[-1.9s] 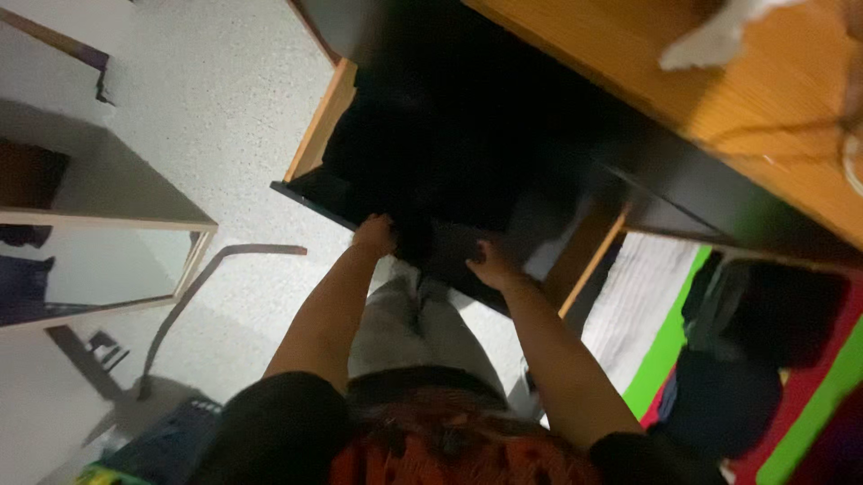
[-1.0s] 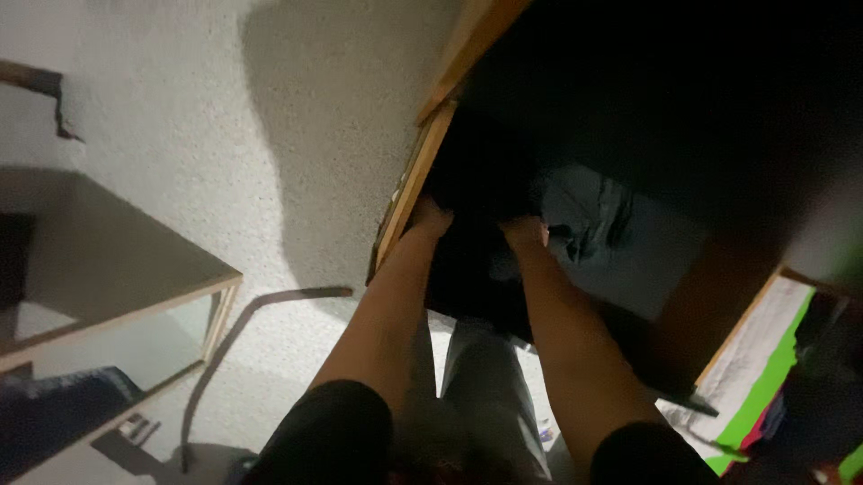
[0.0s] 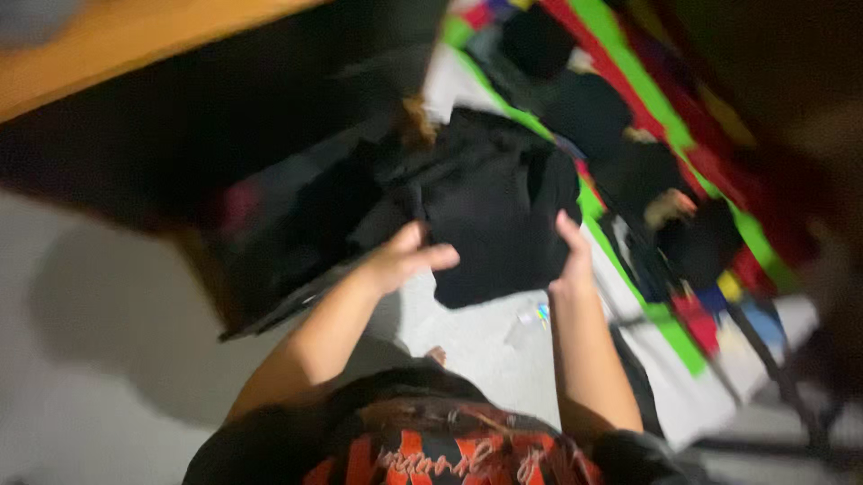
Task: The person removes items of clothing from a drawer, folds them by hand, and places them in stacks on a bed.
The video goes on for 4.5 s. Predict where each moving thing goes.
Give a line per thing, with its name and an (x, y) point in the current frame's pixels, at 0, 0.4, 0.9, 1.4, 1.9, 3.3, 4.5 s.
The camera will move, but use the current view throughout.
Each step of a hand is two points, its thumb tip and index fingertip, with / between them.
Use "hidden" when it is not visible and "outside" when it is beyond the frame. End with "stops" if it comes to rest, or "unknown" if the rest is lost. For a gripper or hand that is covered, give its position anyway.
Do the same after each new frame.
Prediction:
black folded garment: (492, 216) (687, 315) (686, 392) (835, 397) (647, 390) (750, 407) (538, 404)
left hand: (453, 260)/(461, 223) (638, 283)/(624, 216) (694, 325)/(688, 260) (731, 334)/(735, 249) (677, 351)/(672, 350) (707, 339)/(710, 329) (560, 364)/(550, 378)
right hand: (561, 214)/(544, 214) (722, 324)/(721, 311) (744, 397)/(739, 393) outside (721, 416)/(684, 410) (798, 465)/(767, 443) (555, 399)/(576, 368)

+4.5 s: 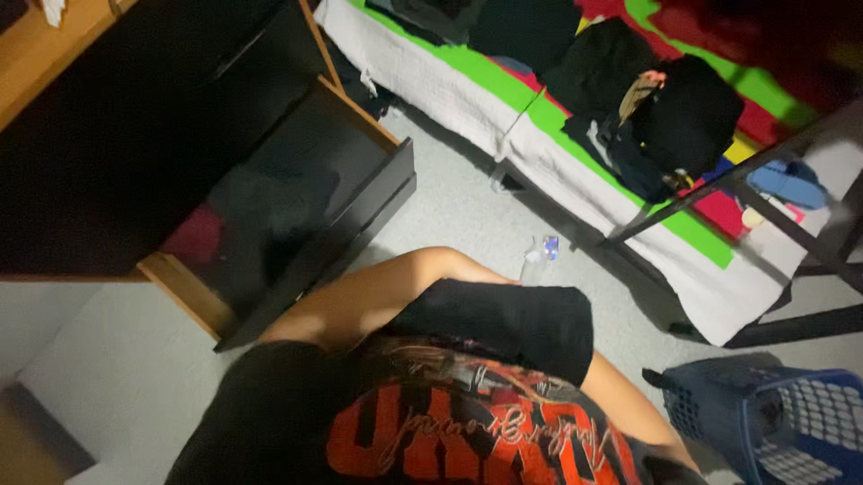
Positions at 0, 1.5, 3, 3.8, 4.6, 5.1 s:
black folded garment: (499, 327) outside outside outside stops
dark grey shorts: hidden hidden hidden (360, 206) (345, 177) (393, 142)
left hand: (517, 284)/(519, 301) outside (434, 76)/(430, 73) (368, 238)/(359, 239) (360, 202)/(341, 202) (349, 172)/(357, 184)
right hand: (520, 318)/(540, 282) outside outside (396, 185)/(382, 161) (325, 154)/(343, 133) (403, 127)/(410, 137)

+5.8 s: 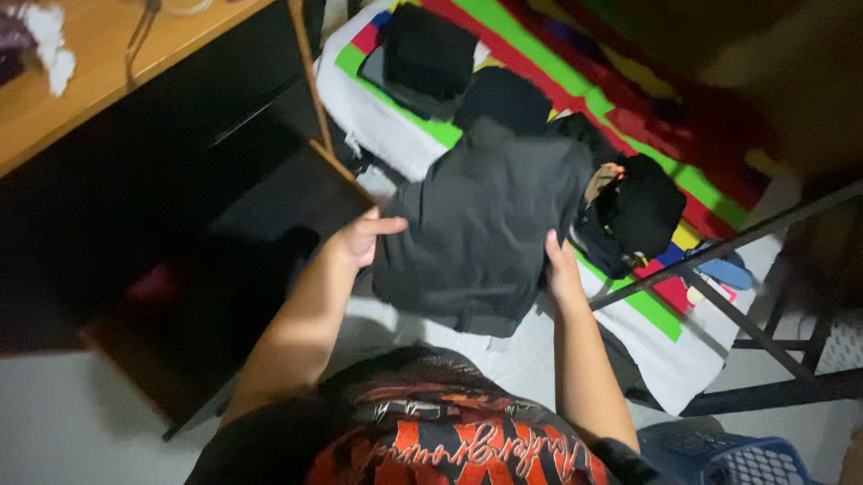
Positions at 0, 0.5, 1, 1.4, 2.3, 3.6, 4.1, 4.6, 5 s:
dark grey shorts: (475, 226) (487, 200) (513, 259) (433, 251) (366, 261) (366, 246) (410, 250) (360, 329) (383, 343)
maroon shorts with orange stripe: (155, 287) (155, 287) (155, 287) (155, 287) hidden (231, 264) (236, 226) (405, 259) (418, 260)
left hand: (401, 222)/(422, 206) (459, 189)/(451, 171) (478, 256)/(475, 150) (409, 244)/(422, 219) (194, 325)/(166, 319) (209, 272)/(209, 262) (211, 263)/(224, 220) (368, 325)/(396, 261) (380, 240)/(358, 197)
right hand: (553, 231)/(535, 227) (595, 219)/(597, 218) (550, 222)/(562, 219) (473, 246)/(480, 206) (388, 261)/(388, 250) (385, 255)/(394, 253) (429, 248)/(438, 240) (428, 253)/(429, 238) (439, 252)/(437, 234)

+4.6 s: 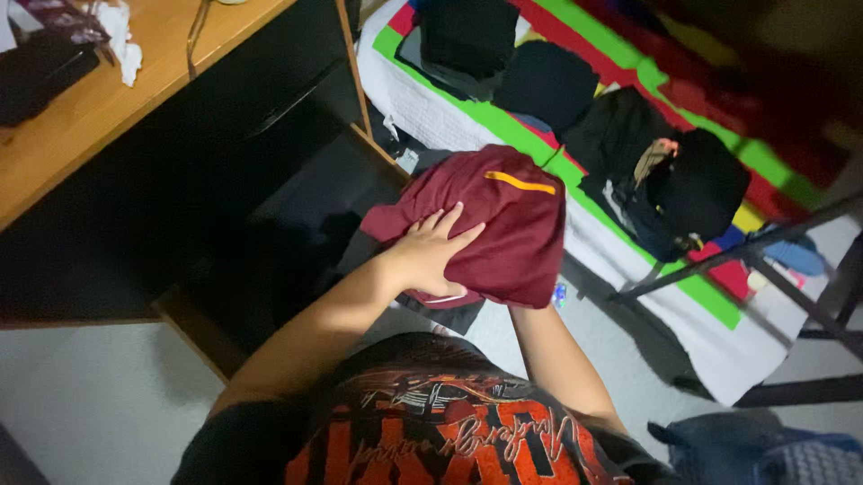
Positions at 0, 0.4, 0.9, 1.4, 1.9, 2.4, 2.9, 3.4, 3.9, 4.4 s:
dark grey shorts: (438, 303) (468, 316) (487, 340) (500, 250) (568, 164) (474, 67) (444, 67) (459, 56) stops
maroon shorts with orange stripe: (485, 226) (506, 224) (474, 262) (348, 243) (379, 174) (395, 114) (393, 95) (394, 48) outside (806, 50)
left hand: (459, 295)/(482, 227) (466, 205)/(436, 162) (453, 223)/(463, 212) (311, 233)/(303, 214) (368, 184)/(366, 176) (384, 135)/(372, 144) (395, 113)/(386, 133) (406, 89)/(401, 103) (519, 31)/(518, 25) (720, 63)/(714, 61)
right hand: (506, 221)/(503, 205) (525, 216)/(519, 198) (501, 228)/(490, 217) (510, 227)/(504, 223) (565, 128)/(569, 116) outside (457, 38)/(473, 39) (449, 51)/(443, 66) (584, 48)/(585, 38) (810, 128)/(810, 107)

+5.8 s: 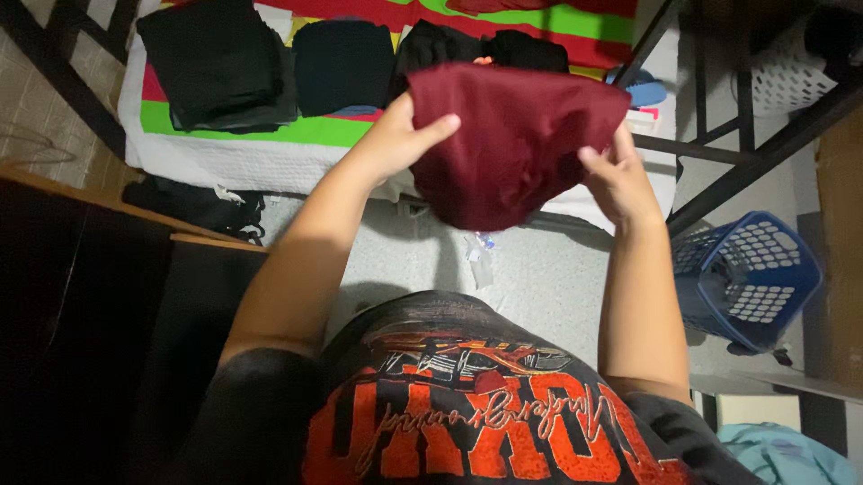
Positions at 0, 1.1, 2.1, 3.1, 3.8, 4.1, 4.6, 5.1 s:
maroon shorts with orange stripe: (510, 141) (491, 180) (393, 202) (254, 176) (231, 226) (179, 322) (194, 428) (200, 444)
left hand: (451, 116)/(445, 95) (428, 137)/(430, 113) (388, 237)/(361, 190) (273, 194)/(264, 176) (307, 266)/(301, 269) (301, 323)/(292, 328) (292, 337)/(263, 351) (302, 324)/(279, 332)
right hand: (589, 149)/(593, 113) (588, 169)/(593, 156) (468, 213)/(455, 179) (375, 166)/(356, 142) (281, 180)/(262, 166) (269, 211)/(251, 193) (240, 305)/(221, 254) (208, 382)/(174, 374)

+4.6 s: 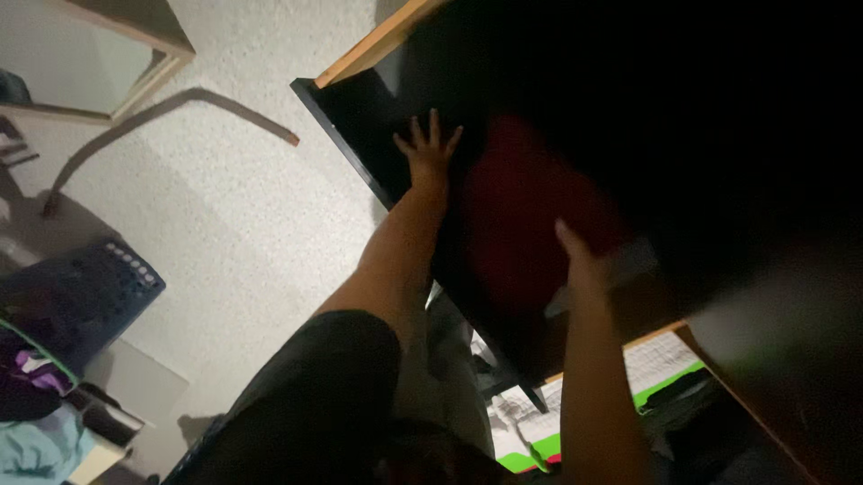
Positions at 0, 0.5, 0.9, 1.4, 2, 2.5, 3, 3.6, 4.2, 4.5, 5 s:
maroon shorts with orange stripe: (526, 216) (448, 55) (433, 24) (504, 90) (504, 90) (504, 90) (504, 90) (504, 90) (504, 90) hidden hidden
black wrinkled shorts: (425, 135) (425, 135) (460, 185) (483, 230) (679, 380) outside outside outside outside outside outside
left hand: (448, 164)/(459, 123) (452, 179)/(461, 142) (434, 178)/(445, 143) (447, 234)/(460, 204) (670, 391)/(691, 376) outside outside outside outside outside outside
right hand: (555, 229)/(607, 233) (482, 49)/(523, 14) (466, 91)/(482, 65) (570, 245)/(529, 227) (668, 478)/(684, 454) outside/(619, 483) outside outside outside outside outside

